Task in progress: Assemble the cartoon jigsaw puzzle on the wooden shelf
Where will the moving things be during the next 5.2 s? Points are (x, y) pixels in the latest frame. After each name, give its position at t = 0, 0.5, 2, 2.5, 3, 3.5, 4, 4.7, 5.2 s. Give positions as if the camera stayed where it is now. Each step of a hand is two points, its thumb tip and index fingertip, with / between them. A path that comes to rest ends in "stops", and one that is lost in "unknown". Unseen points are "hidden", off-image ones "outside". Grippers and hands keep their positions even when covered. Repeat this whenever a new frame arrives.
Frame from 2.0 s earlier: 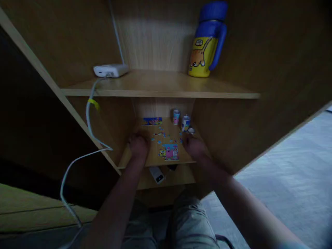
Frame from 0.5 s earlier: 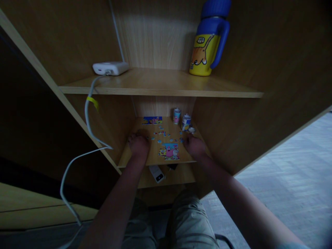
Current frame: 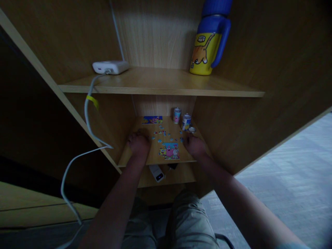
left hand: (144, 137)/(139, 135) (145, 137)/(140, 135) (145, 137)/(141, 135) (146, 137)/(141, 136) (146, 137)/(142, 135) (154, 136)/(151, 140) (151, 135)/(150, 139) (146, 137)/(143, 138) (147, 137)/(144, 138)

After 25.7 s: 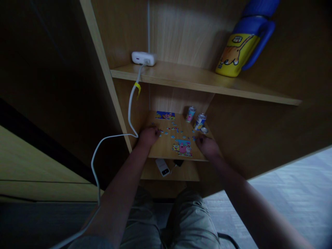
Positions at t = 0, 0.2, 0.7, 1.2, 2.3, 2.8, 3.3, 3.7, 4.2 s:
right hand: (198, 138)/(200, 141) (196, 138)/(200, 141) (195, 137)/(199, 142) (200, 134)/(199, 137) (197, 136)/(197, 143) (200, 136)/(200, 142) (213, 131)/(202, 137) (194, 140)/(196, 141) (198, 139)/(198, 142)

